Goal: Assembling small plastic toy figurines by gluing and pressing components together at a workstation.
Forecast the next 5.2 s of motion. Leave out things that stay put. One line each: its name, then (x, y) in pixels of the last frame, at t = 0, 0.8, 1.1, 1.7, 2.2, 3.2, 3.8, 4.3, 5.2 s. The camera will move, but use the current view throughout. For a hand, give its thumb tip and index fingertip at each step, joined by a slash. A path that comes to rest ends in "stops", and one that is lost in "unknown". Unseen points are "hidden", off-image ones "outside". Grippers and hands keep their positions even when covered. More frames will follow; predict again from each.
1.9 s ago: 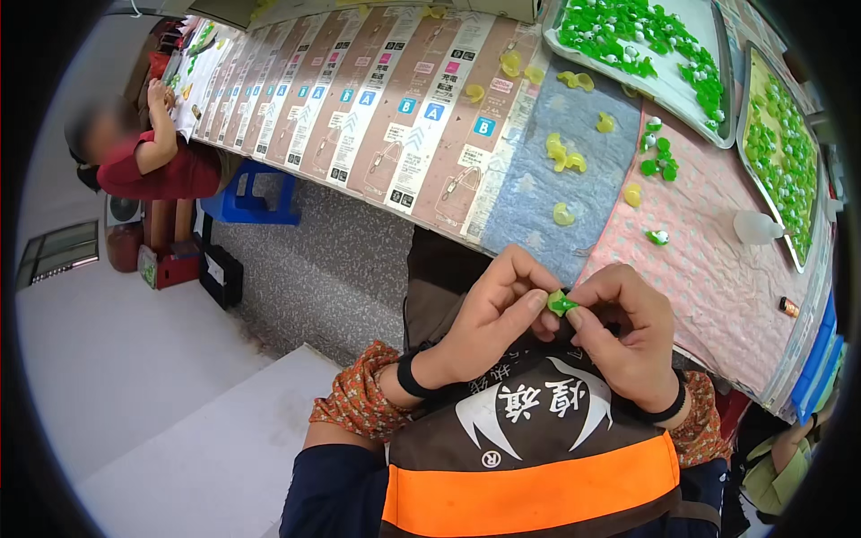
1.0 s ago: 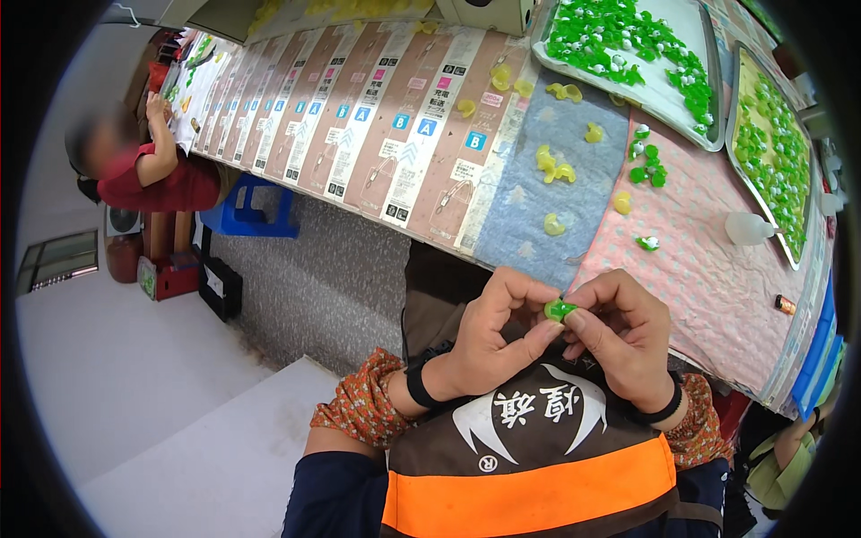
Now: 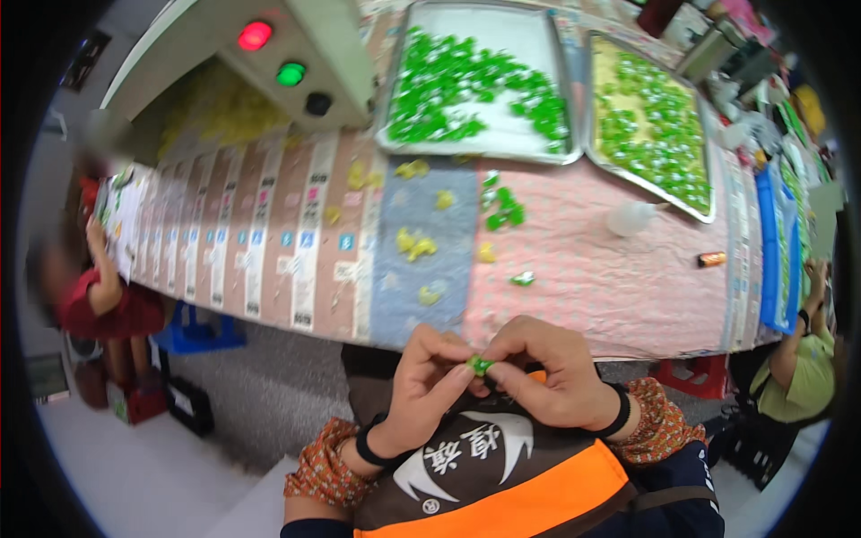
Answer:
white squeeze glue bottle: (628, 218) (628, 218) (634, 219) (650, 255) (618, 287) (563, 293) (551, 290) (545, 292) (504, 318)
yellow plastic shell piece: (486, 253) (486, 253) (486, 253) (486, 253) (486, 253) hidden hidden (515, 305) (482, 327)
left hand: (469, 370)/(463, 354) (421, 327)/(424, 319) (383, 262)/(386, 270) (491, 230)/(491, 207) (477, 221)/(475, 204) (473, 269)/(491, 241) (486, 275)/(494, 258) (499, 346)/(491, 353) (469, 351)/(468, 343)
right hand: (497, 368)/(491, 364) (708, 202)/(704, 189) (653, 230)/(652, 191) (640, 259)/(643, 231) (602, 299)/(607, 274) (543, 306)/(553, 284) (531, 302)/(543, 282) (521, 310)/(531, 291) (486, 339)/(486, 318)

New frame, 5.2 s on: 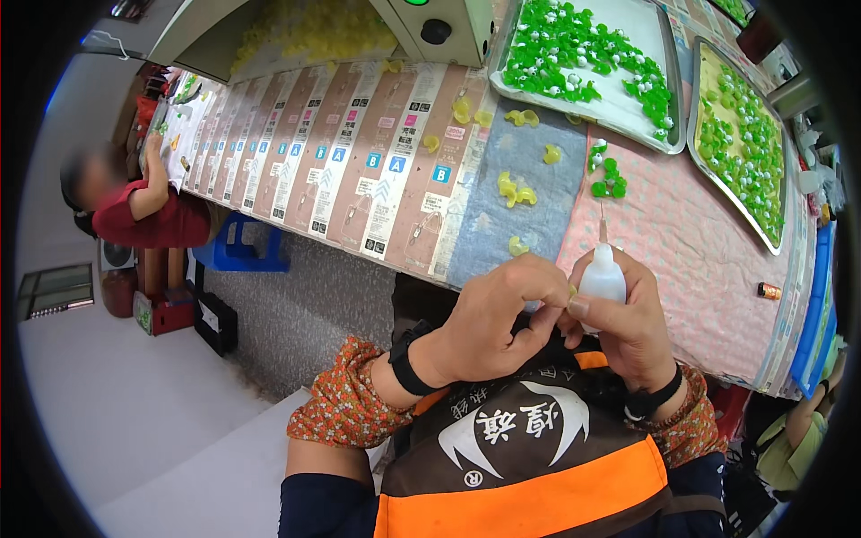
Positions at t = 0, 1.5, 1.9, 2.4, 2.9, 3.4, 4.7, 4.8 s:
white squeeze glue bottle: (601, 282) (631, 269) (611, 282) (587, 302) (610, 330) (601, 355) stops
yellow plastic shell piece: (570, 289) (443, 124) stops
yellow plastic shell piece: (526, 196) (576, 265) (568, 297) (549, 314) (531, 298) (527, 303) stops
left hand: (551, 311)/(560, 301) (578, 275)/(579, 254) (563, 307)/(572, 284) (537, 314)/(552, 298) (512, 297)/(537, 277) (510, 301)/(535, 283) (509, 307)/(527, 288) (508, 307)/(525, 287)
right hand: (575, 302)/(575, 281) (596, 270)/(614, 251) (580, 287)/(593, 272) (563, 308)/(571, 288) (589, 346)/(606, 300) (575, 368)/(592, 335) stops

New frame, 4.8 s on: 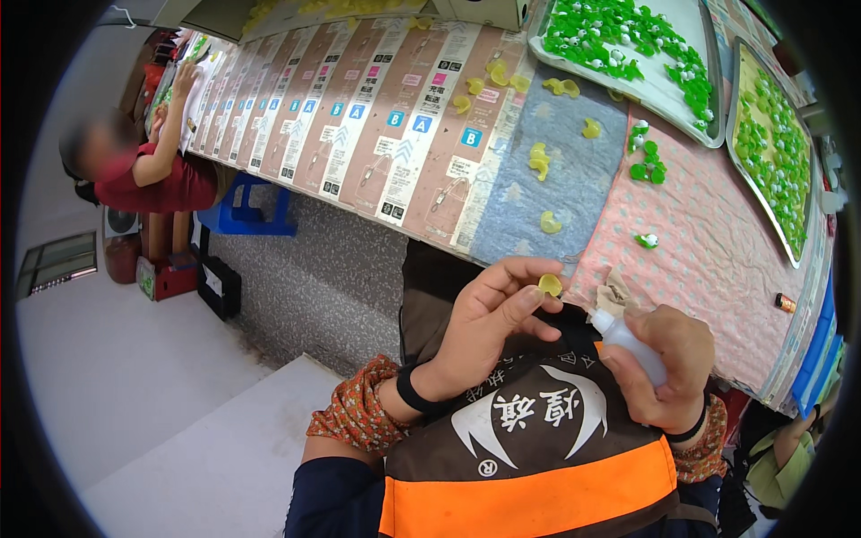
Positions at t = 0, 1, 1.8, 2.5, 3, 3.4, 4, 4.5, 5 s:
white squeeze glue bottle: (630, 347) (643, 339) (622, 353) (599, 349) (596, 347) (597, 341) (603, 339) stops
yellow plastic shell piece: (549, 285) (543, 286) (532, 277) (525, 276) (526, 273) (530, 275) (531, 273) (543, 283) (542, 282)
left hand: (534, 289)/(552, 269) (523, 285)/(546, 267) (511, 286)/(530, 255) (504, 288)/(520, 252) (506, 286)/(519, 251) (515, 288)/(521, 255) (516, 284)/(523, 255) (527, 289)/(537, 266) (530, 293)/(536, 267)
right hand: (602, 354)/(626, 325) (615, 349)/(646, 315) (595, 366)/(622, 325) (569, 363)/(595, 325) (568, 362)/(593, 324) (570, 349)/(595, 314) (576, 348)/(601, 315) (579, 352)/(606, 320) (586, 349)/(610, 316)

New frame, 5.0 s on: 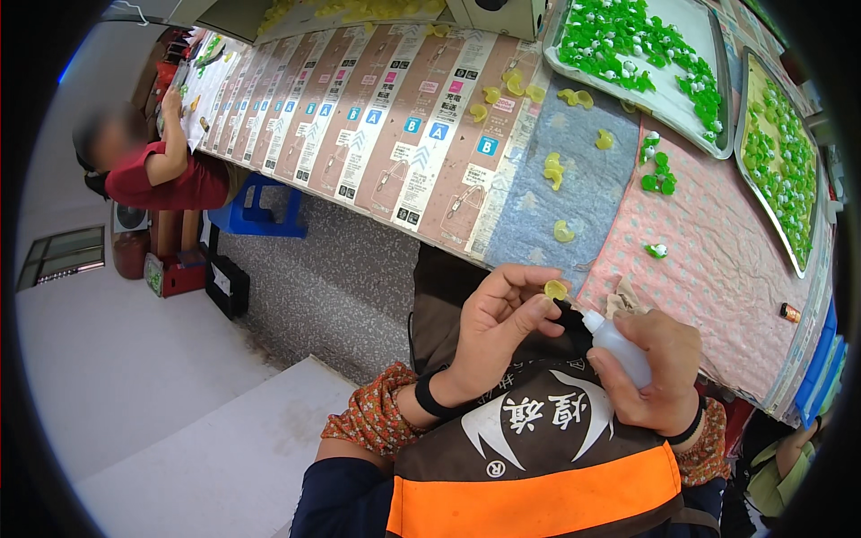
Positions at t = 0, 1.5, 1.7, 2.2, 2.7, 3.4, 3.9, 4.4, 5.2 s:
white squeeze glue bottle: (619, 350) (744, 253) stops
yellow plastic shell piece: (556, 289) (576, 306) (575, 304) (573, 304) (575, 298) (573, 308) (572, 313) stops
green and white figurine body: (655, 250) hidden (673, 253) (669, 251) (605, 290) (562, 315) stops
left hand: (544, 300)/(550, 274) (556, 301)/(578, 291) (555, 301)/(577, 290) (554, 302)/(575, 289) (557, 306)/(571, 281) (564, 326)/(565, 292) (564, 330)/(565, 299) (562, 326)/(568, 297) (560, 321)/(575, 305)
right hand: (597, 357)/(622, 324) (668, 270)/(671, 261) (686, 278)/(691, 267) (680, 261)/(680, 246) (634, 307)/(638, 292) (590, 330)/(593, 322) (589, 331)/(593, 323) (586, 328)/(587, 320) (587, 334)/(583, 322)

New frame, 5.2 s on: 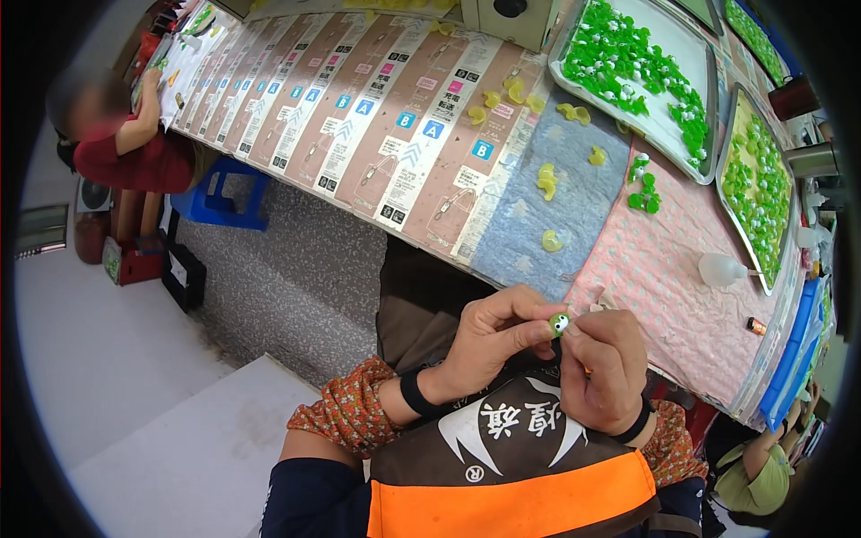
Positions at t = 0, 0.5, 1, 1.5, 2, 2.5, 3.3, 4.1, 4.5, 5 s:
green and white figurine body: (561, 324) (564, 316) (563, 320) (562, 324) (562, 323) (556, 330) (549, 323) (547, 308) (550, 314) (549, 322)
left hand: (545, 328)/(559, 313) (547, 322)/(560, 297) (545, 327)/(548, 315) (545, 331)/(550, 320) (544, 330)/(550, 316) (543, 338)/(553, 318) (535, 328)/(544, 309) (522, 300)/(538, 306) (528, 303)/(532, 300) (529, 308)/(529, 307)
right hand: (571, 342)/(573, 330) (572, 335)/(581, 326) (572, 332)/(578, 325) (571, 335)/(577, 332) (574, 335)/(578, 331) (567, 345)/(570, 338) (566, 336)/(567, 325) (562, 327)/(564, 300) (563, 331)/(567, 313) (554, 336)/(564, 325)

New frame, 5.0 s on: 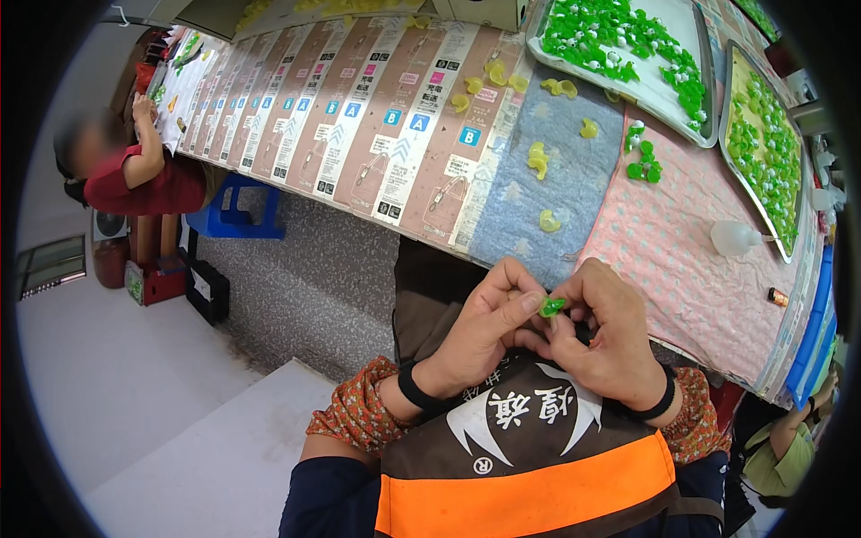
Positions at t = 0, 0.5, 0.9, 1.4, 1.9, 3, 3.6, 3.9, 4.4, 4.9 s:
left hand: (533, 292)/(533, 292) (532, 294)/(531, 295) (533, 293)/(529, 297) (536, 294)/(532, 297) (534, 292)/(531, 295) (536, 299)/(547, 277) (546, 311)/(556, 278) (547, 311)/(558, 280) (542, 302)/(553, 290) (537, 305)/(540, 296)
right hand: (560, 319)/(569, 308) (561, 324)/(564, 315) (562, 324)/(569, 314) (562, 326)/(569, 316) (564, 326)/(569, 315) (575, 314)/(585, 307) (577, 308)/(584, 300) (577, 308)/(584, 301) (578, 316)/(583, 303) (571, 326)/(580, 308)

